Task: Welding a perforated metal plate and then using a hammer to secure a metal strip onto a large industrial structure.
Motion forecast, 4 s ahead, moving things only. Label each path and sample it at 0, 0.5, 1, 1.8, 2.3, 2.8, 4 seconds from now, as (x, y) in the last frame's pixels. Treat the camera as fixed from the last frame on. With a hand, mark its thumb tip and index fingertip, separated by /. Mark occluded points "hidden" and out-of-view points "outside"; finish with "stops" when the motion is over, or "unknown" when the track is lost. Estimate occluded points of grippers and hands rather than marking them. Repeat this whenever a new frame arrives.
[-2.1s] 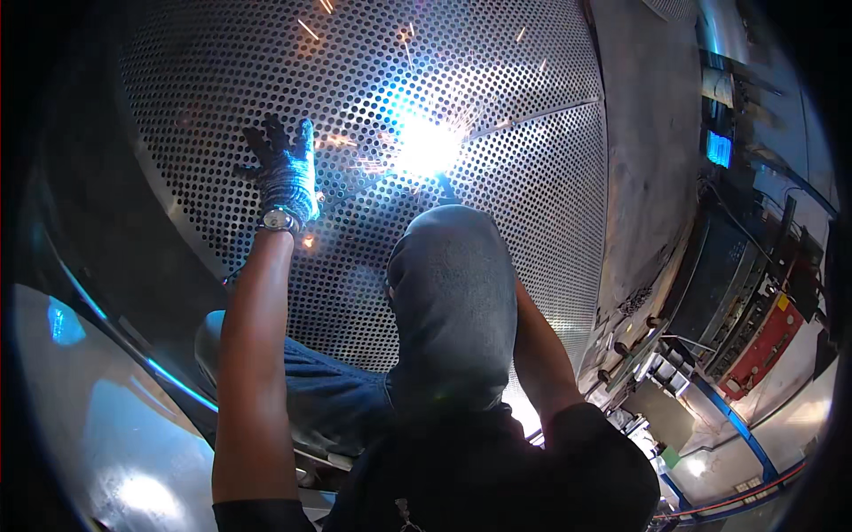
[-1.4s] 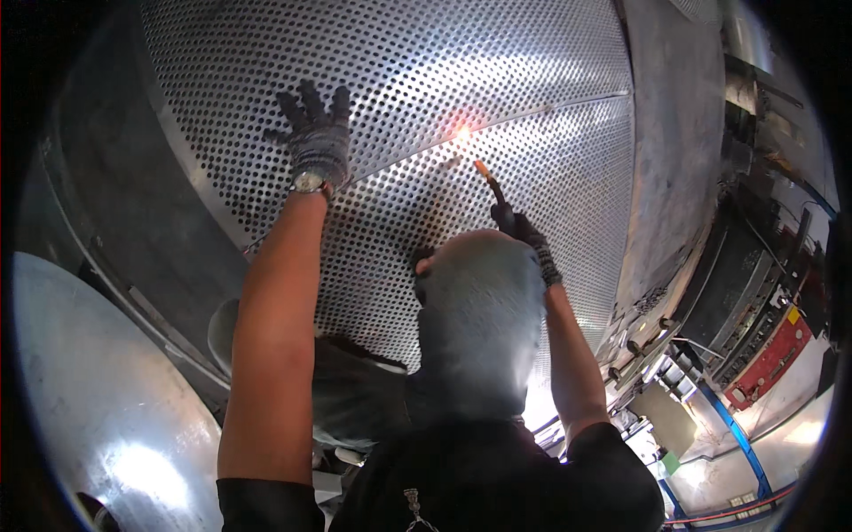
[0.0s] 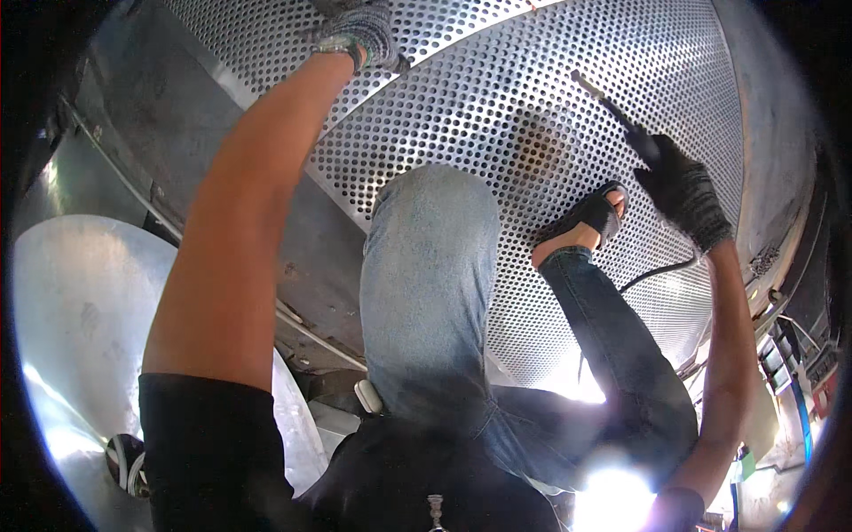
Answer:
welding torch with black cable: (635, 136) (586, 172) (606, 104) (526, 64) (475, 106) (463, 111) (693, 156)
left hand: (390, 63)/(382, 1) (347, 80)/(346, 13) (384, 87)/(380, 2) stops
right hand: (643, 170)/(650, 143) (607, 188)/(604, 167) (613, 123)/(615, 110) (524, 98)/(527, 90) (481, 146)/(494, 129) (471, 146)/(482, 128) (686, 167)/(694, 160)

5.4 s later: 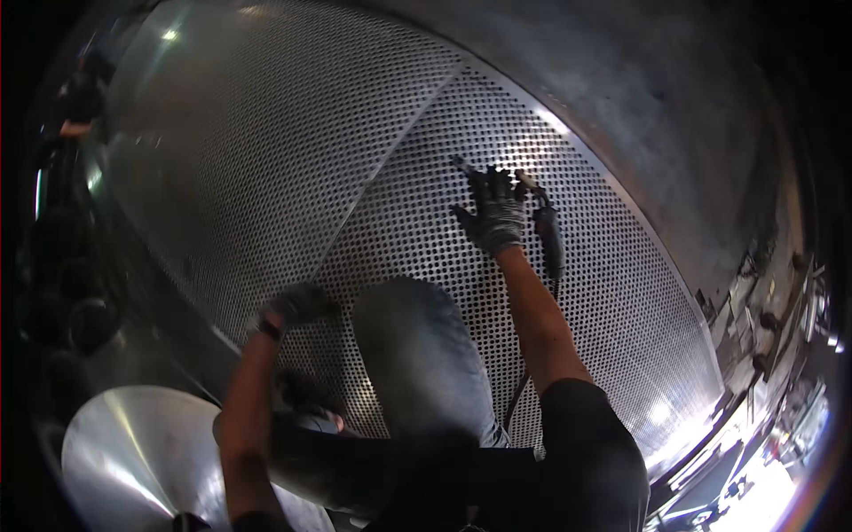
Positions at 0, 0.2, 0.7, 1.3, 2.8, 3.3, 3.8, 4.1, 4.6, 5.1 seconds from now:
metal pliers: (469, 172) (457, 169) (450, 164) hidden hidden hidden (639, 392) (676, 343) (674, 330) (674, 330)
left hand: (332, 318)/(329, 297) (262, 227)/(237, 191) (335, 157)/(314, 101) (352, 149)/(325, 96) (351, 146)/(328, 85) (346, 138)/(334, 108) (584, 62)/(575, 48) (708, 203)/(713, 175) (708, 242)/(719, 215) (707, 245)/(716, 216)
right hand: (460, 211)/(481, 172) (451, 208)/(473, 170) (434, 186)/(463, 161) (423, 138)/(446, 127) (622, 194)/(626, 187) (515, 476)/(511, 482) (633, 390)/(625, 395) (678, 320)/(674, 330) (741, 284)/(742, 295) (743, 271)/(743, 278)

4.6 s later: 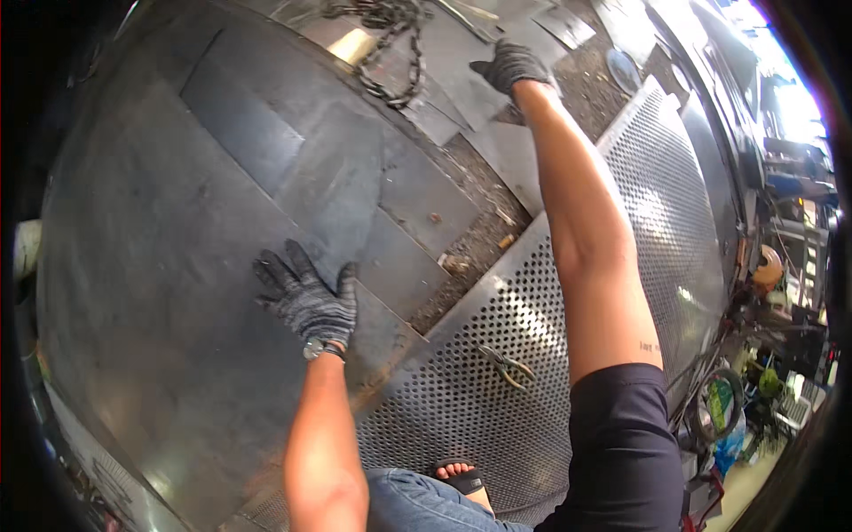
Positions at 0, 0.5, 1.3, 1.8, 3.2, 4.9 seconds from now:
metal-handled hammer: (461, 20) (437, 18) (422, 22) (470, 70) (594, 344) (252, 526)
heavy steel chain: (389, 37) (389, 37) (389, 37) (397, 50) (375, 55) (375, 55)
right hand: (469, 68)/(500, 56) (446, 41)/(464, 36) (452, 46)/(467, 58) (548, 48)/(549, 43) (623, 338)/(622, 330) (272, 526)/(268, 522)

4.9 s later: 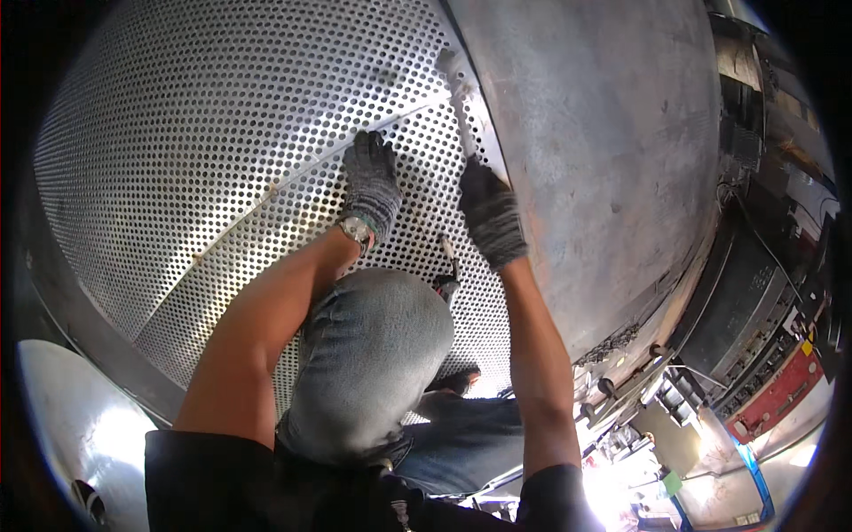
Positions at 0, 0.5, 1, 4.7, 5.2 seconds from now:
metal-handled hammer: (462, 117) (453, 159) hidden (656, 99) (591, 110)
left hand: (375, 168)/(375, 140) (390, 182)/(387, 148) (333, 103)/(304, 59) (167, 113)/(166, 79) (155, 99)/(181, 60)
right hand: (464, 183)/(462, 168) (452, 214)/(454, 194) unknown

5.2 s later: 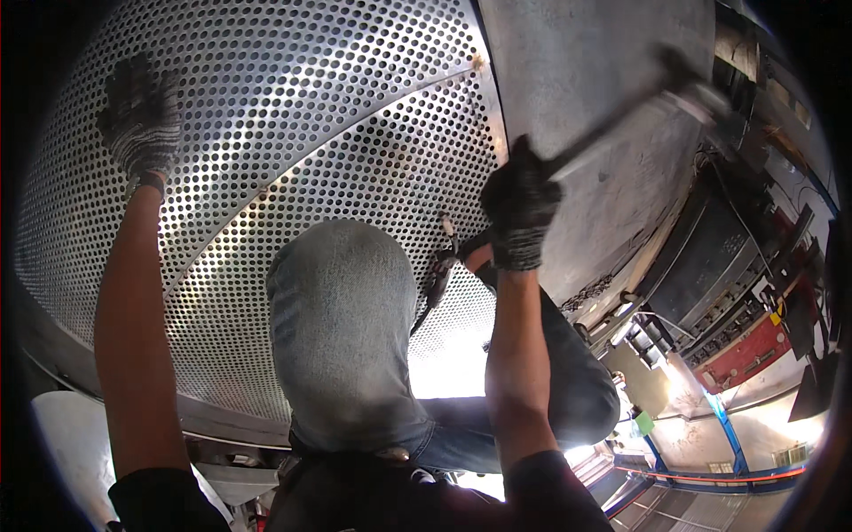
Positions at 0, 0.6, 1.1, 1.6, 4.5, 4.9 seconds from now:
metal-handled hammer: (619, 116) (600, 101) (583, 89) (618, 129) (587, 250) (497, 101)
left hand: (102, 103)/(130, 47) (131, 99)/(128, 58) (126, 109)/(123, 67) (161, 92)/(135, 56) (169, 78)/(139, 53) (165, 80)/(132, 57)
right hand: (486, 168)/(486, 147) (679, 156)/(715, 147) (527, 148)/(526, 144) (537, 156)/(529, 142) (472, 223)/(458, 208) (419, 215)/(419, 207)

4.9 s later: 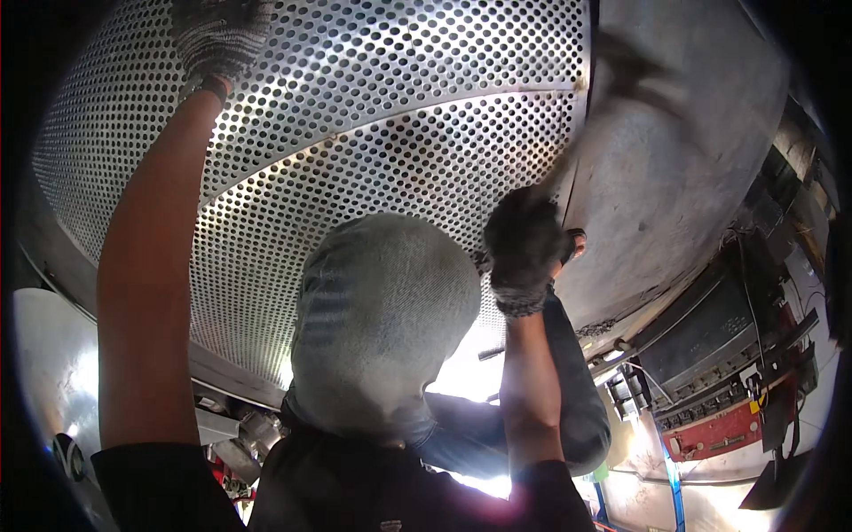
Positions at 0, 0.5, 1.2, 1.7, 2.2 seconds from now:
metal-handled hammer: (588, 130) (510, 144) (550, 98) (550, 98) (552, 86)
right hand: (484, 214)/(484, 205) (511, 195)/(503, 204) (415, 137)/(460, 97) (427, 130)/(447, 106) (546, 116)/(561, 113)

